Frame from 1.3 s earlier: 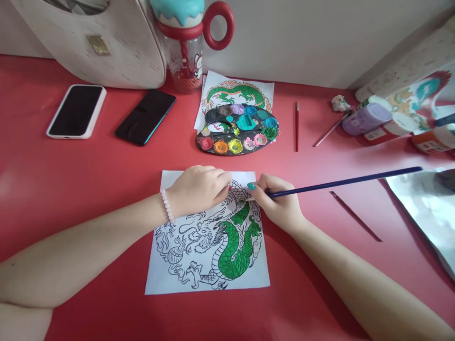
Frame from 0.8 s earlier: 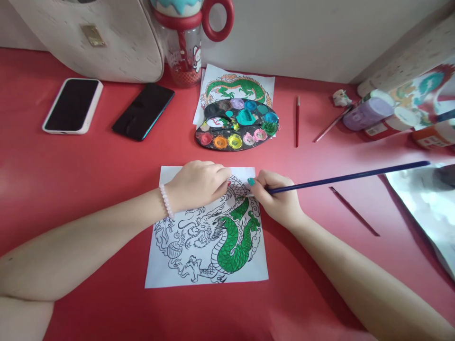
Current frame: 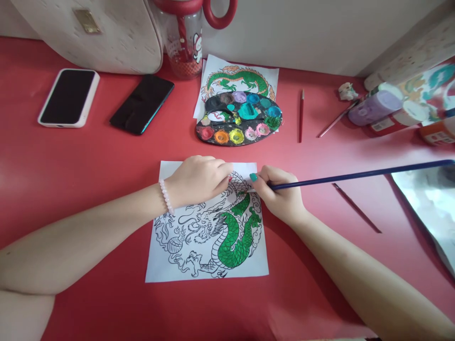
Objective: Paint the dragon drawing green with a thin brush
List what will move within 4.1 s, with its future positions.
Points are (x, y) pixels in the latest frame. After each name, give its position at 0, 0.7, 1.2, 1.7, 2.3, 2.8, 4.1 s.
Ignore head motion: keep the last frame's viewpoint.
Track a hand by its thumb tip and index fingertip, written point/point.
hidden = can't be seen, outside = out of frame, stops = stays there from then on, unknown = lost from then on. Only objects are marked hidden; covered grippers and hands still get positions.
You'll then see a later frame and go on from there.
long thin blue paintbrush: (346, 177) (345, 179) (343, 175) (340, 177) (339, 178) (338, 177) (333, 181)

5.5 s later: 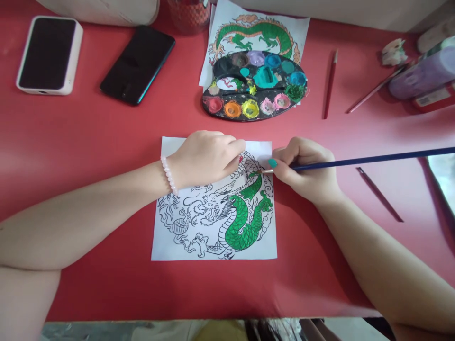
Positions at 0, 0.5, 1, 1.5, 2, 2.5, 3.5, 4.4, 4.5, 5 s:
long thin blue paintbrush: (365, 160) (364, 162) (363, 169) (362, 170) (362, 170) (361, 167) (358, 169) (359, 169) (363, 169) (355, 181)
right hand: (267, 164)/(291, 171) (268, 164)/(293, 172) (270, 165)/(291, 174) (266, 167)/(290, 174) (266, 166)/(289, 175) (268, 164)/(289, 173) (271, 162)/(289, 174) (273, 161)/(293, 175) (278, 157)/(292, 171) (263, 172)/(282, 178)

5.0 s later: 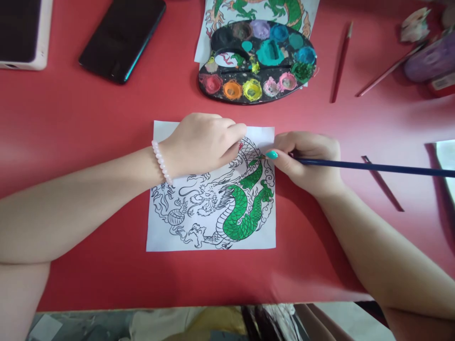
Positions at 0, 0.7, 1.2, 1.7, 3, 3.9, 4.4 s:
long thin blue paintbrush: (370, 167) (360, 170) (359, 170) (358, 172) (356, 168) stops

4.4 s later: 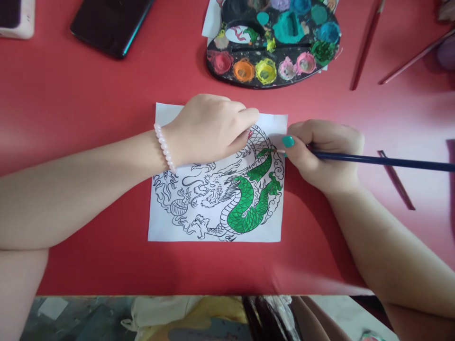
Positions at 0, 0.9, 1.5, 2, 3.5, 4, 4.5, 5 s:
long thin blue paintbrush: (384, 161) (372, 171) stops
right hand: (282, 141)/(301, 159) (269, 153)/(290, 166) (269, 157)/(291, 167) (267, 159)/(291, 169) (271, 153)/(293, 166) stops

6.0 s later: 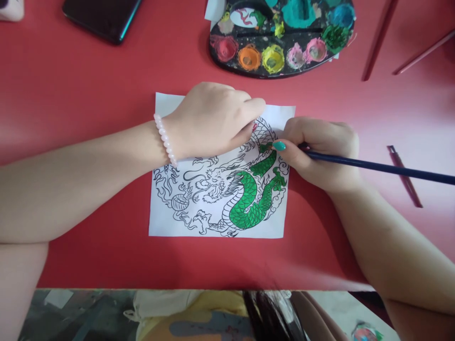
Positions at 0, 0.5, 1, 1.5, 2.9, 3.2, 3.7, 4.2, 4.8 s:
long thin blue paintbrush: (383, 168) (386, 165) (387, 165) (386, 162) (385, 166) (406, 160) (391, 161) (387, 163) (387, 161)
right hand: (274, 144)/(297, 157) (276, 142)/(299, 157) (278, 145)/(302, 159) (279, 143)/(303, 160) (278, 142)/(300, 157) (281, 143)/(296, 145) (275, 144)/(302, 150) stops

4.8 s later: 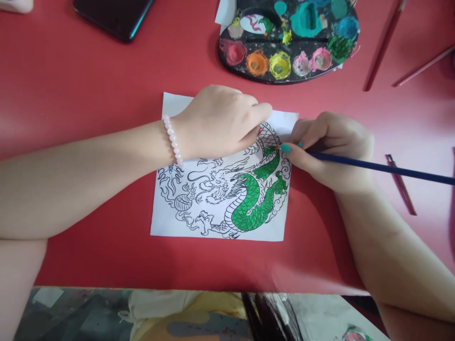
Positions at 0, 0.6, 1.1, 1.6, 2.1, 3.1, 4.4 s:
long thin blue paintbrush: (390, 170) (389, 166) (386, 166) (383, 167) (382, 168) (388, 159) (384, 157)
right hand: (281, 154)/(307, 153) (282, 149)/(307, 155) (280, 148)/(305, 153) (280, 148)/(302, 153) (278, 148)/(304, 153) (287, 142)/(316, 151) (285, 145)/(311, 152)

